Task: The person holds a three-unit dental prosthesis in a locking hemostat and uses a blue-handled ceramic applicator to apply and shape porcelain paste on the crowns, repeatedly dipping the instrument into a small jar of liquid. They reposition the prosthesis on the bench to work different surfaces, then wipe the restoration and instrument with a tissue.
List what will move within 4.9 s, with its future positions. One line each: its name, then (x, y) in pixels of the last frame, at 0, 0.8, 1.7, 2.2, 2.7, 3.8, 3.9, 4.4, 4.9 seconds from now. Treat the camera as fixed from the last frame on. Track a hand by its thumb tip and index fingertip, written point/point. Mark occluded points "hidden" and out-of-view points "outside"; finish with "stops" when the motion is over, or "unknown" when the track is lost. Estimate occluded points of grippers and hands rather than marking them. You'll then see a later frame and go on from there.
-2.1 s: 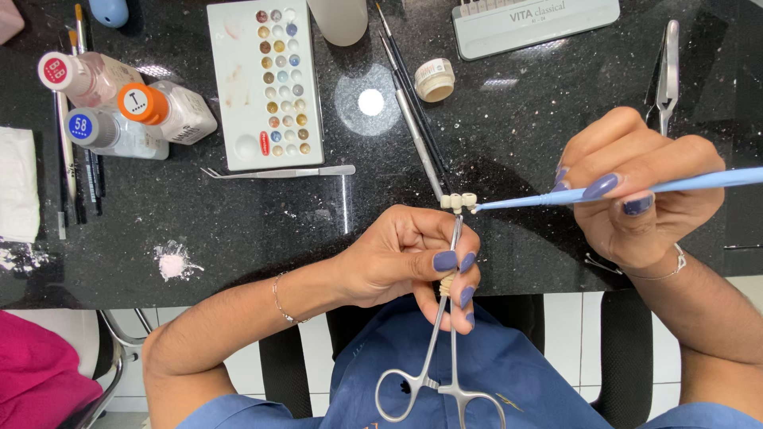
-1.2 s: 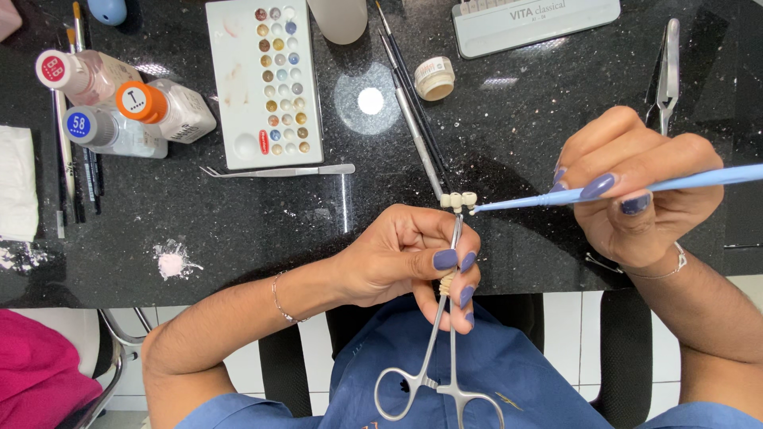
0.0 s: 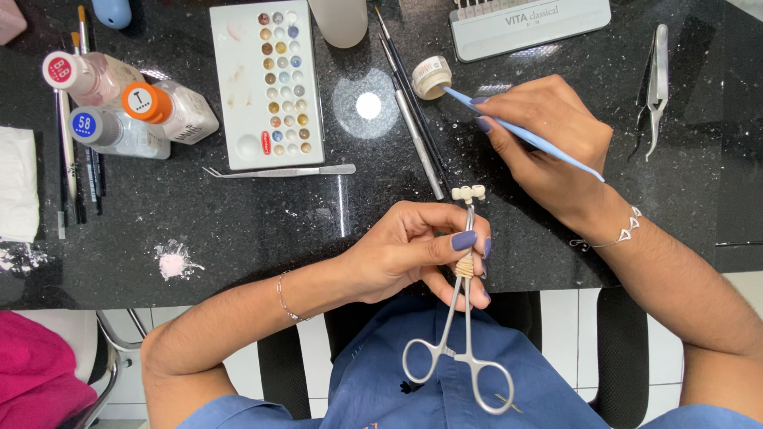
blue-handled ceramic applicator: (525, 133) (624, 150) (625, 147) (631, 143) (625, 148) (629, 148) stops
right hand: (483, 118)/(487, 110) (613, 162)/(592, 152) (615, 162)/(595, 150) (624, 160)/(605, 143) (616, 168)/(600, 149) (614, 164)/(601, 147) (623, 158)/(608, 145) (627, 164)/(596, 159) (623, 160)/(595, 156)

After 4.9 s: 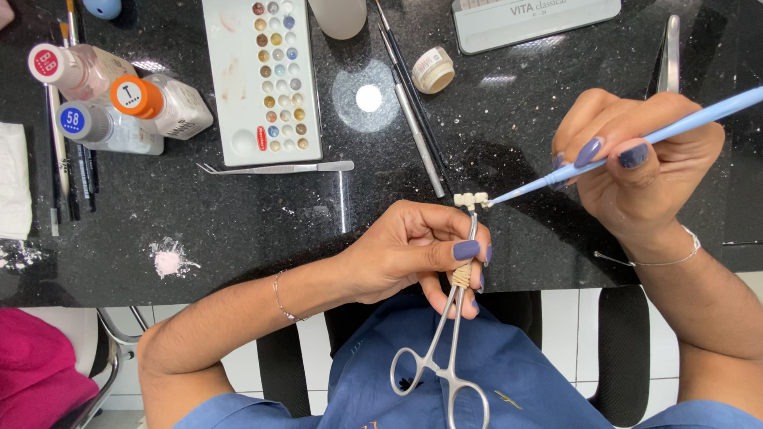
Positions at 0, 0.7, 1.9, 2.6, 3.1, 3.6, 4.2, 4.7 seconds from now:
blue-handled ceramic applicator: (639, 143) (637, 144) (637, 161) (640, 160) (638, 163) stops
right hand: (630, 158)/(600, 153) (627, 154)/(603, 151) (633, 170)/(607, 156) (632, 172)/(611, 157) (630, 175)/(608, 158) (625, 176)/(606, 159) stops

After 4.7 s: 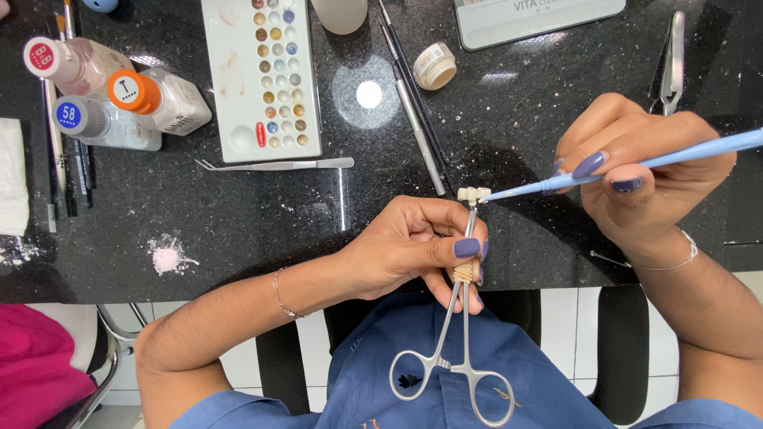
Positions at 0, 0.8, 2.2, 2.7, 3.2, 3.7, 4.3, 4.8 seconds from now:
steel hemostat clamping a three-unit dental prosthesis: (463, 282) (460, 282) (459, 283) (454, 263) (459, 252) (460, 240) (462, 249) (464, 247)
blue-handled ceramic applicator: (638, 166) (639, 181) (640, 181) (580, 116) (543, 114) (534, 114) (554, 106) (618, 128)
left hand: (467, 243)/(478, 252) (465, 244)/(477, 251) (465, 242)/(476, 249) (457, 226)/(471, 229) (457, 218)/(469, 222) (459, 209)/(475, 208) (461, 209)/(481, 212) (464, 210)/(485, 211)
right hand: (623, 175)/(604, 157) (621, 193)/(593, 181) (619, 192)/(598, 181) (523, 111)/(540, 102) (492, 106)/(508, 97) (490, 105)/(498, 92) (513, 100)/(519, 89) (581, 145)/(577, 132)

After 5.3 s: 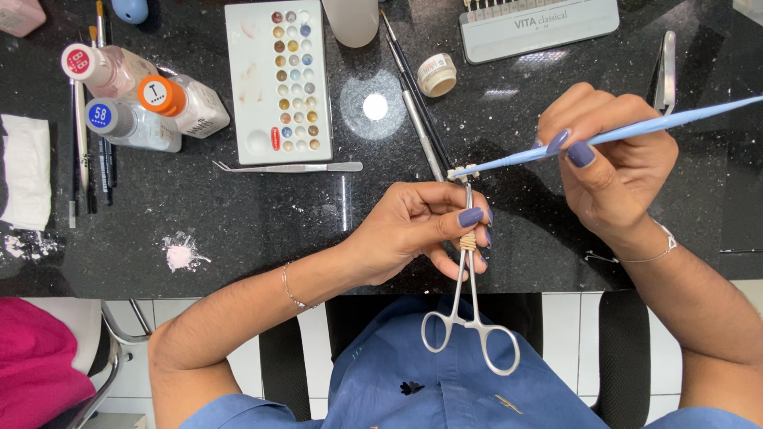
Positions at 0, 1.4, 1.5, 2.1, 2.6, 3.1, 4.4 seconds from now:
steel hemostat clamping a three-unit dental prosthesis: (467, 253) (467, 254) (467, 254) (463, 242) (461, 238) (462, 247) (445, 240)
blue-handled ceramic applicator: (609, 136) (609, 139) (610, 137) (614, 93) (580, 108) (541, 123) (589, 120)
left hand: (468, 215)/(487, 215) (469, 218)/(488, 217) (469, 218)/(489, 217) (462, 205)/(491, 201) (461, 203)/(487, 201) (468, 224)/(483, 226) (471, 265)/(488, 257)
right hand: (572, 154)/(569, 142) (575, 155)/(575, 140) (575, 154)/(576, 139) (592, 99)/(595, 90) (533, 108)/(533, 98) (504, 117)/(509, 109) (544, 112)/(545, 106)

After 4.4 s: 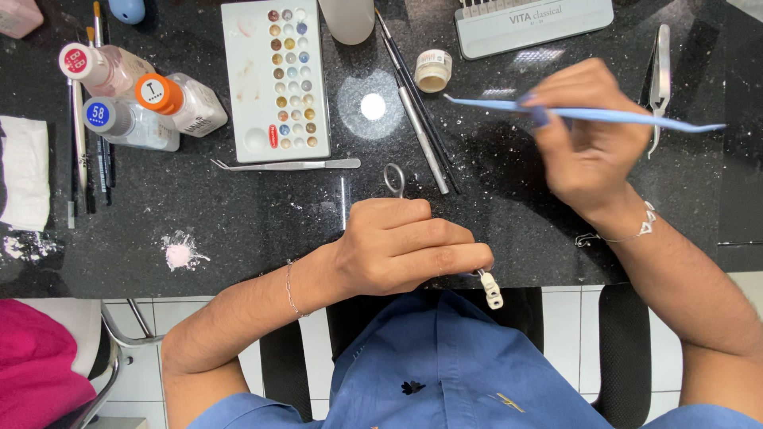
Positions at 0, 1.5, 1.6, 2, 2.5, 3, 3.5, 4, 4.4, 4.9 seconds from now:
blue-handled ceramic applicator: (585, 114) (630, 193) stops
left hand: (470, 260)/(486, 252) (462, 237)/(480, 229) stops
right hand: (540, 107)/(542, 101) (643, 197)/(621, 201) (641, 197)/(620, 200) (640, 200)/(620, 203) (647, 193)/(622, 199) (646, 191)/(626, 195) (651, 188)/(630, 192) (641, 191)/(621, 195) (644, 190)/(621, 193) (649, 188)/(626, 192)

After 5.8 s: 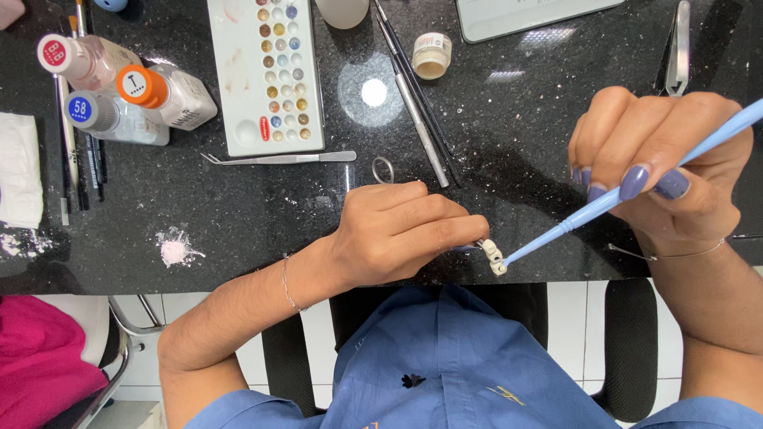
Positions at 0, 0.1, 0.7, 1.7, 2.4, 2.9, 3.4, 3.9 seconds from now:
blue-handled ceramic applicator: (644, 182) (644, 182) (644, 184) (643, 187) (640, 193) (638, 191) (653, 180) (629, 194)
left hand: (460, 230)/(480, 224) (460, 231)/(480, 223) (458, 229)/(479, 223) (461, 232)/(480, 224) (460, 232)/(479, 225) (460, 231)/(479, 224) (446, 220)/(462, 206) (447, 218)/(457, 205)
right hand: (661, 181)/(640, 182) (664, 182)/(641, 182) (669, 181)/(642, 184) (667, 182)/(641, 185) (657, 194)/(631, 195) (656, 192)/(628, 194) (684, 178)/(659, 173) (642, 209)/(632, 186)

